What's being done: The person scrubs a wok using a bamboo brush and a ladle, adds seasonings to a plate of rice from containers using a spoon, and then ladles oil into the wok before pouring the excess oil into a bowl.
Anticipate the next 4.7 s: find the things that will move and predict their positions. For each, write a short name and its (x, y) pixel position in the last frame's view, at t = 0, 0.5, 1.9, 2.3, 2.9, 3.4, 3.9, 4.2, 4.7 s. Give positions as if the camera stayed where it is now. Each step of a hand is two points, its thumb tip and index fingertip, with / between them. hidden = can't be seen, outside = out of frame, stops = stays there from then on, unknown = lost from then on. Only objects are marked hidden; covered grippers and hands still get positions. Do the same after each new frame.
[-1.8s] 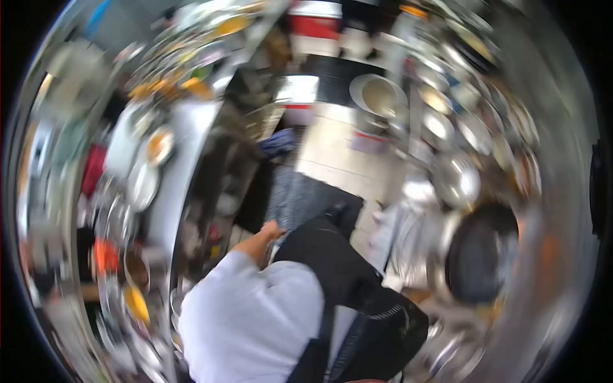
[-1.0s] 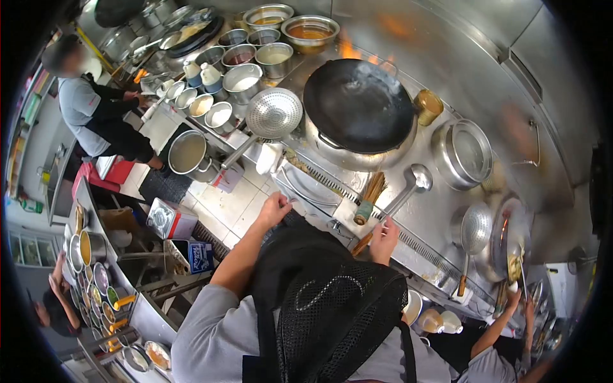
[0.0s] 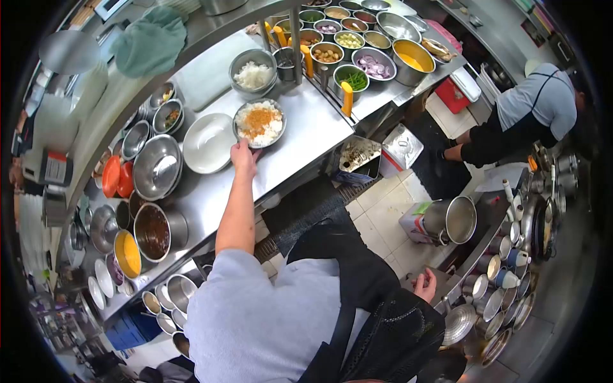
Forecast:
metal bowl of rice with orange topping: (260, 123) (329, 147) (507, 228) (513, 233) (508, 243) (512, 245) (514, 254) (513, 262) (504, 240)
small metal seasoning spoon: hidden hidden (508, 255) (516, 264) (502, 269) (501, 290) (498, 296) (505, 296) (519, 271)
left hand: (246, 138)/(246, 140) (311, 162)/(310, 154) (495, 225)/(496, 219) (500, 229)/(501, 225) (493, 236)/(496, 232) (495, 238)/(497, 234) (497, 246)/(499, 243) (496, 253)/(498, 250) (484, 230)/(486, 227)
right hand: (421, 276)/(425, 271) (416, 269)/(419, 265) (511, 261)/(506, 259) (516, 279)/(515, 273) (504, 274)/(502, 273) (502, 300)/(500, 295) (499, 307)/(498, 302) (506, 308)/(505, 303) (521, 281)/(518, 277)

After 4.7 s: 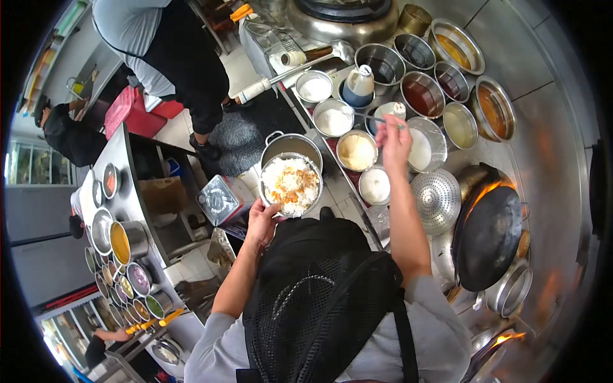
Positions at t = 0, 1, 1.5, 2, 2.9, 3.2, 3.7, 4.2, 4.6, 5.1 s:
metal bowl of rice with orange topping: (290, 185) (261, 135) (276, 117) (275, 152) (191, 340) (187, 349) stops
small metal seasoning spoon: (372, 117) (351, 94) (348, 98) (345, 143) hidden hidden hidden hidden hidden hidden
left hand: (277, 205)/(277, 194) (245, 150)/(247, 141) (261, 134)/(263, 125) (261, 173)/(262, 162) (203, 345)/(200, 345) (201, 351)/(201, 351) (250, 324)/(251, 321) (405, 346)/(426, 343) (440, 302)/(464, 296) (440, 301)/(463, 288)
right hand: (391, 119)/(384, 117) (354, 92)/(351, 93) (369, 101)/(364, 99) (357, 148)/(367, 140) (286, 273)/(283, 257) (281, 322)/(279, 312) (327, 340)/(330, 329) (385, 345)/(390, 337) (419, 357)/(423, 351) (428, 357)/(432, 351)

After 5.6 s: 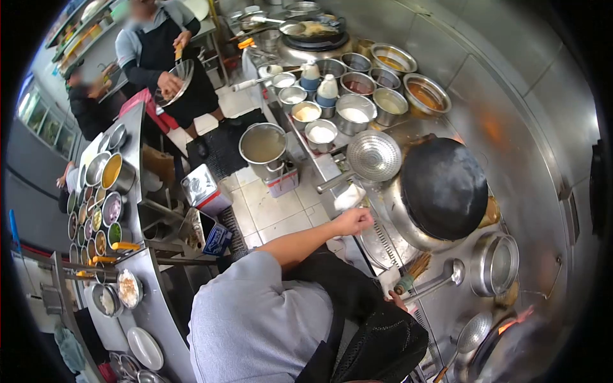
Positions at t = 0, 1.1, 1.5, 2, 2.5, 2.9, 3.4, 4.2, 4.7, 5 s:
folded white cloth: (350, 197) (350, 197) (350, 197) (350, 197) (350, 197) (350, 197) (350, 197) (355, 196) (336, 188) (289, 160)
left hand: (371, 225)/(371, 223) (235, 228)/(234, 229) (257, 215)/(253, 219) (256, 219)/(252, 222) (249, 223)/(248, 224) (247, 225)/(246, 229) (259, 227)/(259, 227) (353, 207)/(347, 190) (336, 180)/(346, 182) (280, 152)/(312, 150)
right hand: (385, 298)/(391, 292) (252, 213)/(270, 181) (121, 273)/(140, 213) (143, 288)/(162, 236) (163, 314)/(169, 254) (335, 287)/(338, 291) (297, 326)/(293, 327) (303, 340)/(300, 340) (325, 332)/(322, 333) (326, 314)/(325, 316)

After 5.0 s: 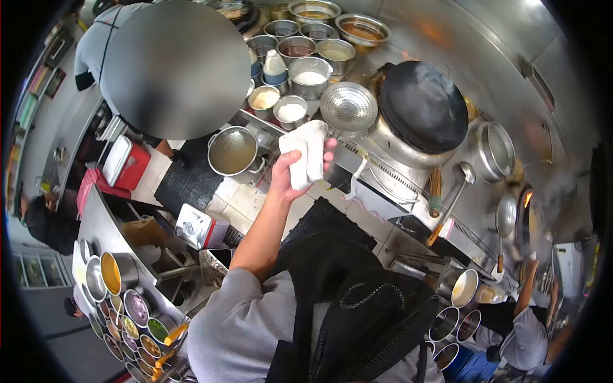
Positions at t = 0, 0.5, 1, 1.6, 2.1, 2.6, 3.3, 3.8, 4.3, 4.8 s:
folded white cloth: (306, 153) (268, 188) (241, 263) (277, 210) (366, 164) (411, 149) (409, 147) (411, 146) (413, 147) (405, 153)
left hand: (296, 151)/(322, 132) (275, 183)/(272, 169) (250, 251)/(252, 254) (285, 201)/(284, 202) (365, 149)/(371, 156) (414, 136)/(411, 144) (410, 140)/(399, 142) (414, 139)/(401, 143) (421, 140)/(403, 142) (406, 140)/(406, 148)
right hand: (384, 269)/(383, 271) (367, 274)/(369, 275) (365, 284)/(364, 286) (363, 280)/(360, 281) (358, 292)/(358, 294) (391, 293)/(389, 293) (424, 267)/(421, 269) (425, 271)/(422, 273) (421, 270)/(419, 272) (406, 272)/(403, 274)

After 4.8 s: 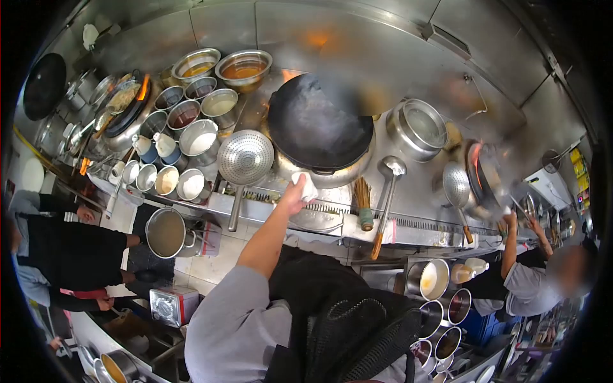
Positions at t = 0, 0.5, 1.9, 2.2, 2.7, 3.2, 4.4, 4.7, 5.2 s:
folded white cloth: (306, 186) (239, 245) (294, 208) (316, 184) (322, 178) (318, 178) stops
left hand: (302, 173)/(308, 178) (231, 230)/(249, 232) (283, 190)/(297, 196) (310, 169)/(315, 175) (324, 168)/(324, 172) (320, 167)/(319, 170) (321, 168)/(319, 170) (319, 167)/(318, 171) (317, 168)/(313, 171)
right hand: (365, 289)/(365, 290) (332, 290)/(333, 290) (337, 283)/(334, 286) (359, 256)/(357, 255) (359, 248)/(355, 248) (360, 247)/(355, 246) (360, 247)/(355, 247) (350, 259)/(349, 259) (343, 297)/(340, 299)

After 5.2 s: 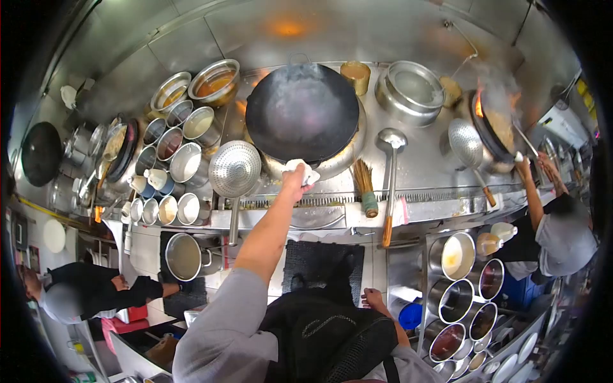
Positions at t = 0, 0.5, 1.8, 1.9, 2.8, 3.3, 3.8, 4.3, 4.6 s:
folded white cloth: (303, 171) (261, 235) (234, 314) (238, 302) (301, 181) (306, 174) (304, 174) stops
left hand: (302, 163)/(301, 167) (255, 226)/(271, 224) (238, 307)/(234, 308) (242, 295)/(237, 292) (291, 171)/(301, 173) (299, 161)/(306, 163) (296, 161)/(305, 163) stops
right hand: (364, 288)/(362, 291) (376, 289)/(376, 289) (347, 313)/(351, 314) (340, 307)/(341, 308) (372, 238)/(368, 239) (373, 233)/(367, 233) (370, 236)/(369, 232) stops

